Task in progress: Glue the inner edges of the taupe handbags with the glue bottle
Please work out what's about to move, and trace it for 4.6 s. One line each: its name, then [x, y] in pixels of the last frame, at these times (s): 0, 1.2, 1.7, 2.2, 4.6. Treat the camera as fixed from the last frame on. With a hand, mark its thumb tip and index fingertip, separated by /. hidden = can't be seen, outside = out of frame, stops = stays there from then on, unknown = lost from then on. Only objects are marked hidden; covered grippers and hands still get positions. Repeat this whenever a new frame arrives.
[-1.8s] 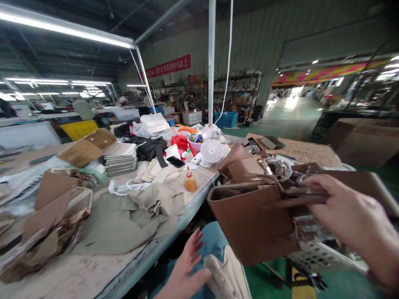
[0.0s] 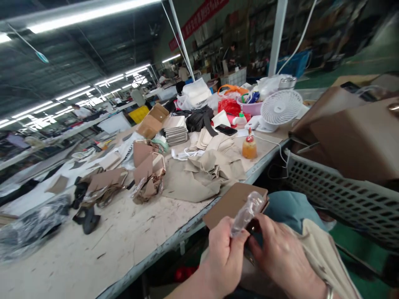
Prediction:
taupe handbag with plastic-wrapped handles: [238, 212] [217, 195] [204, 206] [198, 207] [197, 207]
left hand: [240, 233]/[247, 236] [189, 166]/[192, 172] [183, 173]/[179, 168] [187, 206]/[184, 199] [215, 234]/[213, 232]
right hand: [255, 235]/[252, 220] [238, 209]/[235, 176] [220, 188]/[220, 192] [213, 196]/[220, 203] [227, 223]/[220, 220]

